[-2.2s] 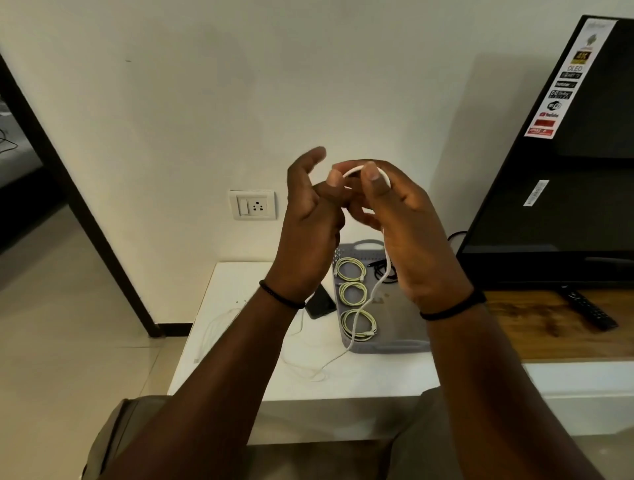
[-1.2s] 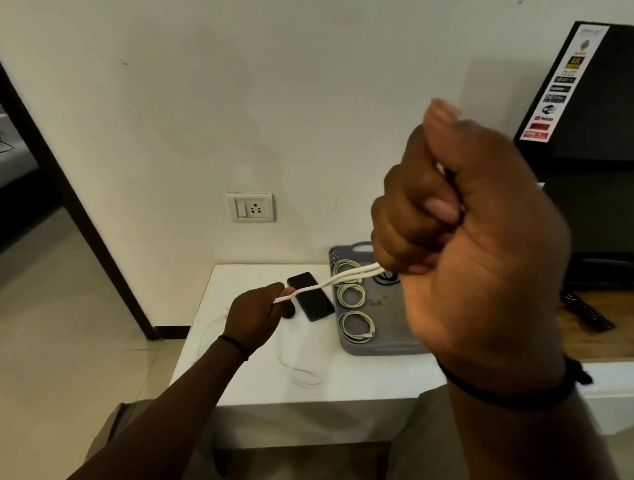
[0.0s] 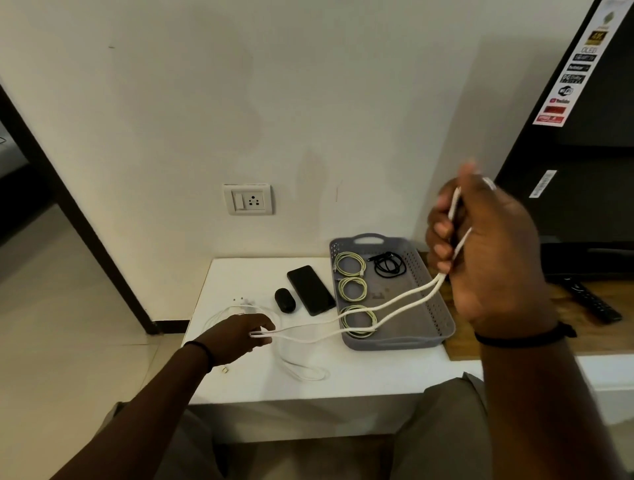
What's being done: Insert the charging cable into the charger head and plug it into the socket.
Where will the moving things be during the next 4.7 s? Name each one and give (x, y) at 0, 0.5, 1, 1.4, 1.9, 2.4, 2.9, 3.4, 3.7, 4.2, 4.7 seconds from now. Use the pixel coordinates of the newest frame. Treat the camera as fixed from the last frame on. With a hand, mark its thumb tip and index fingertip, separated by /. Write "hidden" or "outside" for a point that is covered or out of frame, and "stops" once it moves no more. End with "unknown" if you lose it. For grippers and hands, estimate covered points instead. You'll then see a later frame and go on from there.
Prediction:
white USB charging cable: (374, 319) (348, 395) (328, 410) (342, 389) (355, 434) (323, 417) (333, 426) (335, 436) (341, 443) (325, 475) (322, 479)
white multi-port charger head: (242, 308) (242, 308) (242, 308) (242, 308) (242, 308) (242, 308) (239, 310) (258, 314) (288, 327) (285, 347) (286, 345)
left hand: (266, 344)/(270, 341) (287, 320)/(297, 326) (305, 327)/(314, 325) (286, 269)/(303, 310) (301, 372)/(302, 410) (246, 318)/(246, 327) (255, 316)/(231, 317) (267, 307)/(268, 324) (288, 309)/(299, 324) (283, 325)/(302, 343) (282, 325)/(295, 337)
right hand: (460, 172)/(430, 205) (328, 295)/(333, 279) (305, 318)/(306, 324) (326, 305)/(316, 310) (316, 308)/(306, 328) (311, 321)/(306, 335) (318, 337)/(315, 352) (308, 339)/(306, 348) (309, 340)/(306, 333) (294, 353)/(298, 358) (294, 351)/(302, 358)

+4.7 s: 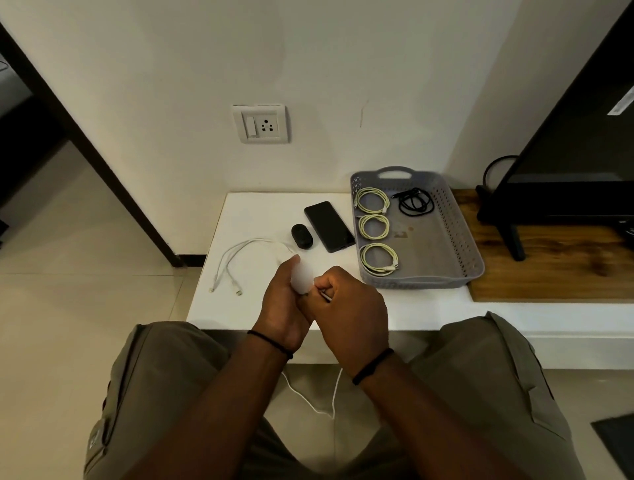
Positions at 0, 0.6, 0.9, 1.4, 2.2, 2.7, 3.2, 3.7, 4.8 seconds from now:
white USB charging cable: (335, 401) (346, 387) (342, 373) (327, 381) stops
white USB-C charging cable: (260, 240) (260, 240) (260, 240) (260, 240) (260, 240) (266, 200) (194, 184) (189, 213) (370, 288)
white multi-port charger head: (301, 277) (305, 279) (294, 270) (260, 266) (269, 273) stops
left hand: (297, 258)/(311, 271) (310, 263)/(322, 279) (298, 255)/(312, 269) (279, 267)/(268, 280) (285, 276)/(257, 278) (277, 266)/(256, 279) (294, 232)/(310, 253) (279, 214)/(295, 209) (357, 271)/(364, 276)
right hand: (309, 283)/(317, 291) (315, 287)/(317, 295) (318, 281)/(313, 286) (331, 290)/(323, 293) (319, 305)/(325, 292) (305, 298)/(308, 305) (288, 277)/(286, 285) (337, 314)/(341, 320) (366, 229)/(349, 218)

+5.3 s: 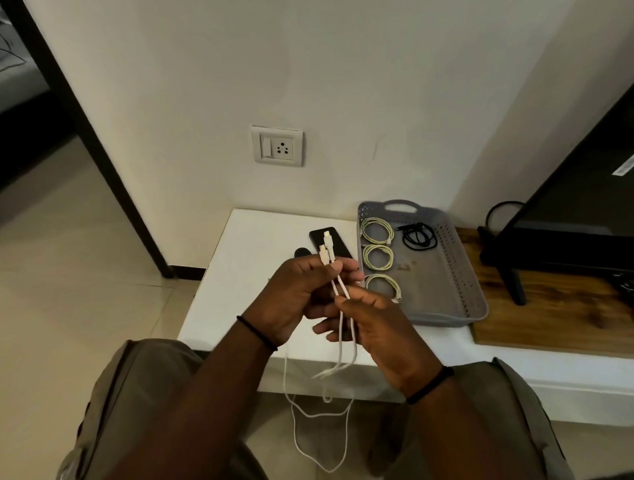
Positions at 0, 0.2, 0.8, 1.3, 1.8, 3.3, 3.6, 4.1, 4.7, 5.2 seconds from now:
white USB charging cable: (322, 415) (322, 415) (322, 415) (322, 415) (322, 415) (322, 415) (304, 389) (326, 414) (331, 424) (333, 427)
white USB-C charging cable: (342, 361) (322, 353) (350, 376) (352, 379) (340, 356) (337, 384) (329, 391) (331, 399) (334, 412) (333, 415)
white multi-port charger head: (276, 296) (276, 296) (276, 296) (276, 296) (276, 296) (270, 281) (287, 279) (306, 287) (314, 298) (314, 296)
left hand: (336, 266)/(353, 269) (337, 269)/(353, 264) (328, 294)/(339, 303) (348, 335)/(354, 307) (354, 352)/(358, 357) (286, 287)/(277, 300) (296, 265)/(298, 279) (303, 273)/(311, 282) (310, 282)/(317, 293) (310, 280)/(320, 293)
right hand: (341, 291)/(322, 290) (344, 279)/(335, 275) (355, 284)/(351, 262) (353, 259)/(346, 251) (358, 225)/(344, 220) (327, 298)/(325, 299) (322, 295)/(322, 296) (322, 302)/(323, 302) (325, 317)/(329, 318) (326, 311)/(329, 316)

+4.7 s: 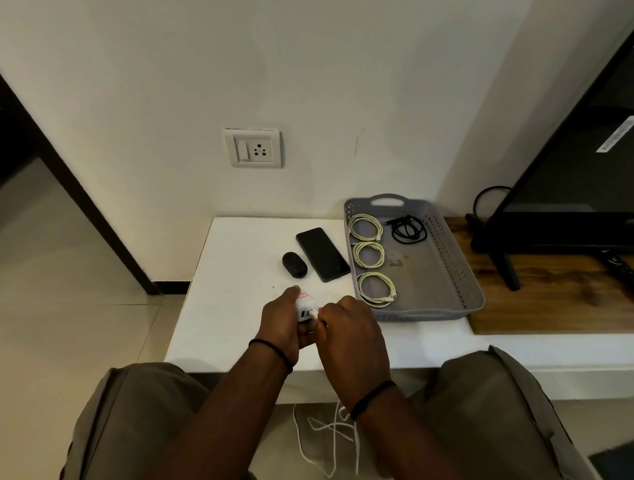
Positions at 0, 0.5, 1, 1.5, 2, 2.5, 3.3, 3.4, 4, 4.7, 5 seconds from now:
white USB charging cable: (335, 435) (335, 440) (344, 447) (344, 428) (347, 421) (347, 419) (350, 426) (351, 427) (355, 417) (309, 363) (323, 342)
white USB-C charging cable: (337, 426) (335, 429) (343, 433) (334, 436) (319, 414) (319, 413) (318, 418) (318, 420) (331, 425) (304, 373) (314, 357)
white multi-port charger head: (305, 306) (304, 306) (304, 313) (306, 298) (309, 297) (310, 292) (308, 301) (308, 304) (318, 305) (296, 273) (314, 252)
left hand: (300, 289)/(308, 299) (299, 287)/(311, 300) (299, 295)/(308, 306) (306, 285)/(315, 291) (308, 284)/(319, 287) (311, 282)/(320, 283) (303, 290)/(320, 298) (302, 290)/(319, 300) (314, 286)/(329, 308) (302, 266)/(310, 285) (290, 253)/(312, 276)
right hand: (318, 325)/(323, 327) (319, 319)/(322, 324) (315, 330)/(319, 330) (323, 311)/(330, 317) (322, 322)/(316, 332) (319, 319)/(313, 332) (321, 326)/(314, 339) (319, 327)/(312, 341) (323, 324)/(313, 330) (297, 290)/(294, 305) (312, 267)/(306, 278)

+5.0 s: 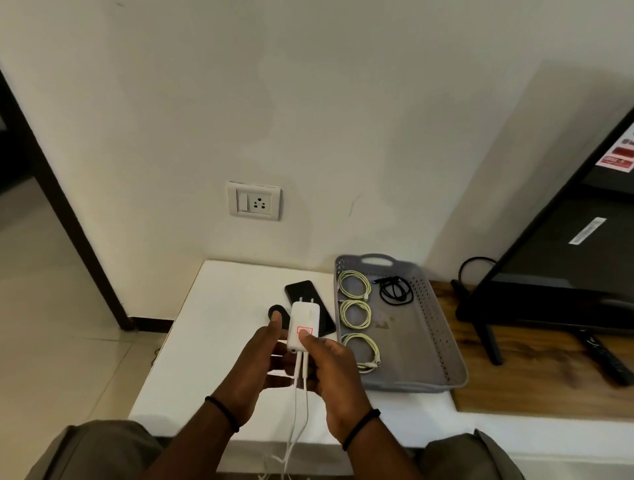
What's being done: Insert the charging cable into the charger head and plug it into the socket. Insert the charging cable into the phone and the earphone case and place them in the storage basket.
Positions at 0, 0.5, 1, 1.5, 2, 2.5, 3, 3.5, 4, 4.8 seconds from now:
white USB charging cable: (303, 426) (303, 426) (290, 426) (295, 429) (289, 402) (269, 365) (250, 310) (248, 306) (241, 322) (227, 386)
white USB-C charging cable: (291, 435) (293, 444) (276, 446) (282, 453) (281, 428) (259, 385) (242, 329) (239, 328) (233, 342) (227, 423)
white multi-port charger head: (303, 326) (344, 314) (336, 319) (327, 312) (302, 283) (266, 245) (256, 218) stops
left hand: (279, 317)/(299, 340) (326, 353)/(337, 378) (317, 356)/(327, 379) (317, 346)/(329, 375) (284, 313)/(291, 334) (253, 258)/(259, 245) (247, 231)/(247, 221) (244, 223)/(247, 216) (231, 237)/(234, 248) (227, 341)/(234, 342)
right hand: (299, 334)/(292, 343) (337, 321)/(328, 323) (328, 328)/(320, 329) (320, 319)/(315, 324) (298, 292)/(295, 296) (263, 250)/(265, 258) (253, 223)/(257, 220) (254, 214)/(259, 219) (263, 207)/(260, 223) (245, 329)/(241, 318)

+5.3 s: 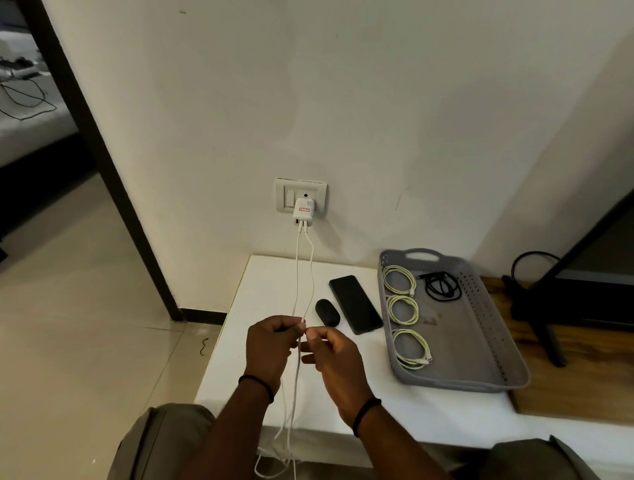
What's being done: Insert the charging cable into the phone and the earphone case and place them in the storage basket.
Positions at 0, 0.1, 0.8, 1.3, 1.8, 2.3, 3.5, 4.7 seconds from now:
white USB charging cable: (296, 381) (304, 384) (346, 392) (381, 323) (392, 235) (341, 252) (345, 375) (371, 401)
white USB-C charging cable: (284, 401) (304, 409) stops
left hand: (302, 326)/(305, 322) (310, 325)/(312, 322) (344, 343)/(352, 348) (317, 289)/(337, 295) (442, 412)/(458, 428) (407, 289)/(427, 294) (354, 375)/(367, 381) (371, 301)/(348, 295)
right hand: (308, 334)/(304, 334) (306, 349)/(308, 342) (355, 333)/(344, 337) (405, 346)/(397, 373) (427, 255)/(399, 279) (434, 349)/(392, 385) (465, 339)/(457, 343) (440, 330)/(435, 327)

